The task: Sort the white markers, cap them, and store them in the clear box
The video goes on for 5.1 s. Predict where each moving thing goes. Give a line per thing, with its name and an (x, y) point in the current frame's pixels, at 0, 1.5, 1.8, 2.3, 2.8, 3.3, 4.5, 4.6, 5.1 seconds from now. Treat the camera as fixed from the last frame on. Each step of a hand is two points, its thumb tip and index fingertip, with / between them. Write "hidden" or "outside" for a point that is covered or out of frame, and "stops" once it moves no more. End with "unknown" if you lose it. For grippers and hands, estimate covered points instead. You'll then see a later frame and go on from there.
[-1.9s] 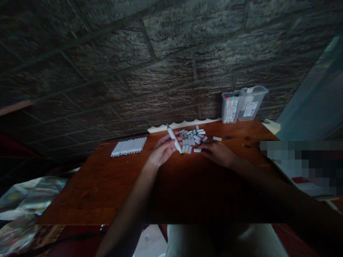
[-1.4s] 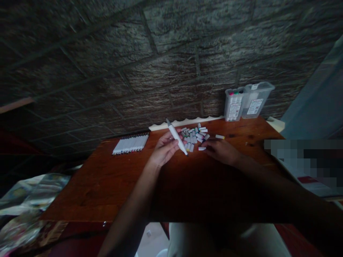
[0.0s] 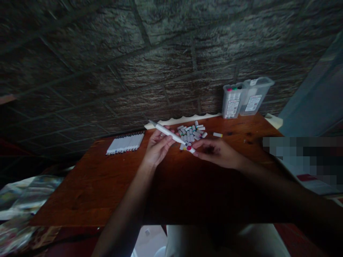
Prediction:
white dual-tip marker: (167, 132) (187, 150) (188, 153) (191, 159) (190, 157) (184, 158) (181, 143) (174, 139) (161, 142)
white marker cap with red end: (191, 149) (200, 136) (203, 131) (203, 133) (203, 134) (205, 133) (180, 129) (168, 126) (147, 136)
left hand: (171, 137)/(169, 126) (189, 159)/(188, 148) (189, 158)/(194, 150) (191, 162)/(199, 154) (190, 161)/(198, 153) (185, 162)/(195, 155) (187, 147)/(188, 141) (174, 136)/(178, 140) (139, 127)/(155, 143)
right hand: (196, 155)/(192, 151) (202, 144)/(202, 136) (204, 138)/(202, 128) (204, 138)/(205, 130) (204, 137)/(207, 132) (206, 133)/(209, 132) (207, 134)/(204, 120) (209, 130)/(207, 122) (207, 137)/(204, 133)

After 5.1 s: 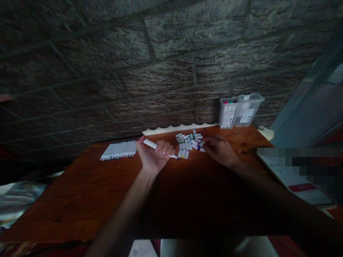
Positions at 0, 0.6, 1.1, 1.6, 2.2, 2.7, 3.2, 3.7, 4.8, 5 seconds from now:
white dual-tip marker: (160, 149) (168, 141) (171, 140) (174, 141) (178, 144) (181, 144) (190, 143) (175, 140) (159, 145) (160, 147)
white marker cap with red end: (147, 142) (158, 135) (158, 138) (159, 138) (165, 139) (164, 138) (176, 148) (181, 157) (170, 155) (169, 157)
white marker cap with red end: hidden hidden (200, 145) (195, 144) (193, 149) (198, 149) (203, 137) (171, 127) (148, 136) (151, 137)
left hand: (139, 133)/(154, 150) (163, 133)/(172, 136) (172, 137)/(174, 136) (174, 139)/(177, 138) (180, 143)/(182, 145) (178, 142)/(171, 134) (184, 149)/(184, 146) (184, 151)/(185, 146) (139, 133)/(158, 148) (143, 132)/(158, 150)
right hand: (204, 145)/(202, 141) (201, 146)/(197, 141) (203, 147)/(201, 144) (199, 148)/(196, 145) (196, 154)/(192, 147) (196, 153)/(193, 147) (208, 136)/(202, 134) (208, 135)/(202, 133) (205, 139)/(204, 147) (205, 139)/(204, 147)

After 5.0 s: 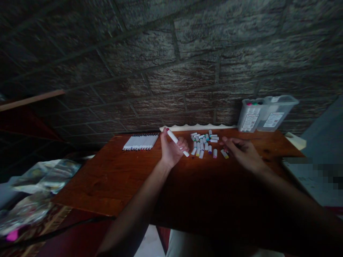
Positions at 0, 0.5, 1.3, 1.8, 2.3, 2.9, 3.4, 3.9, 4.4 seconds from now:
white dual-tip marker: (178, 143) (181, 143) (183, 144) (182, 143) (185, 143) stops
white marker cap with red end: (186, 153) (183, 157) (183, 157) (183, 158) (185, 158) (188, 160) (188, 161) (187, 160) (190, 159)
white marker cap with red end: (170, 133) (178, 128) (183, 129) (181, 128) (184, 129) (183, 130) (187, 132) (186, 128) (183, 132)
left hand: (164, 128)/(176, 146) (180, 130)/(186, 130) (185, 132)/(187, 132) (182, 131)/(185, 132) (186, 131)/(191, 132) (190, 134)/(194, 135) (185, 131)/(193, 140) (189, 134)/(193, 134) (173, 129)/(188, 142)
right hand: (224, 140)/(221, 148) (224, 140)/(220, 148) (223, 141)/(220, 149) (222, 143)/(218, 148) (220, 145)/(219, 153) (218, 147)/(218, 155) stops

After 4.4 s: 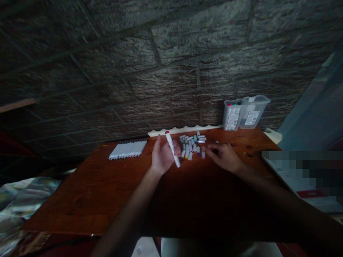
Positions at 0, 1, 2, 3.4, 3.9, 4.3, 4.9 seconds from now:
white dual-tip marker: (173, 148) (171, 148) (250, 101) (240, 110) hidden hidden hidden
white marker cap with red end: (177, 163) (178, 160) (232, 98) hidden hidden hidden hidden
white marker cap with red end: (168, 136) (163, 137) (274, 104) (243, 97) hidden hidden hidden
left hand: (159, 134)/(174, 147) (163, 136)/(173, 142) (185, 151)/(187, 150) stops
right hand: (204, 149)/(206, 157) (205, 148)/(207, 156) (271, 103)/(269, 106) (241, 97)/(235, 96) (226, 101)/(229, 102) (237, 98)/(240, 101) (245, 98)/(238, 102)

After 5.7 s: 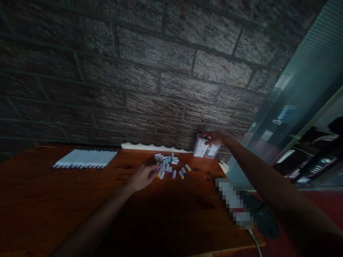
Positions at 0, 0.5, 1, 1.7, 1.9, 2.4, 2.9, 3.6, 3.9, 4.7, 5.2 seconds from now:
white dual-tip marker: hidden hidden hidden hidden hidden (112, 157) (141, 156) (146, 152) (146, 152) (148, 156) (153, 161)
left hand: (159, 171)/(162, 170) (159, 171)/(161, 170) (158, 171)/(161, 169) (158, 169)/(161, 168) (158, 167)/(160, 167) (114, 160)/(112, 159) (141, 158)/(140, 159) (146, 154)/(148, 148) (145, 154)/(146, 149) (148, 159)/(148, 151) (154, 164)/(155, 158)
right hand: (206, 144)/(201, 137) (201, 148)/(200, 144) (199, 147)/(200, 143) (204, 144)/(201, 137) (201, 136)/(200, 134) (180, 164)/(180, 171) (181, 163)/(181, 170) (178, 167)/(177, 167) (178, 169)/(176, 169) (174, 176)/(169, 175) (175, 169)/(173, 170)

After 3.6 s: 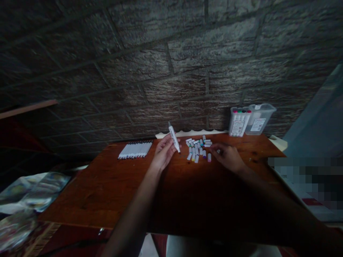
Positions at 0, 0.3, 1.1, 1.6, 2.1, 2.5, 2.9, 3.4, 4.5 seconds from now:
white dual-tip marker: (174, 138) (173, 138) (177, 141) (183, 146) (198, 158) (216, 147) (217, 145) (221, 138) (218, 147)
white marker cap with dark colored end: (189, 157) (189, 157) (189, 157) (189, 157) (189, 157) (189, 157) (189, 158) (193, 150) (194, 151)
left hand: (174, 140)/(175, 134) (173, 140)/(173, 135) (177, 144)/(176, 137) (184, 149)/(184, 142) (199, 161)/(200, 157) (185, 156)/(192, 153) (189, 160)/(191, 159) (194, 156)/(194, 151) (197, 156)/(196, 151)
right hand: (212, 149)/(210, 149) (212, 151)/(209, 151) (209, 158)/(204, 158) (209, 151)/(206, 152) (204, 152)/(203, 154) (221, 135)/(221, 145) (222, 134)/(221, 143) (223, 134)/(220, 137) (209, 150)/(206, 146)

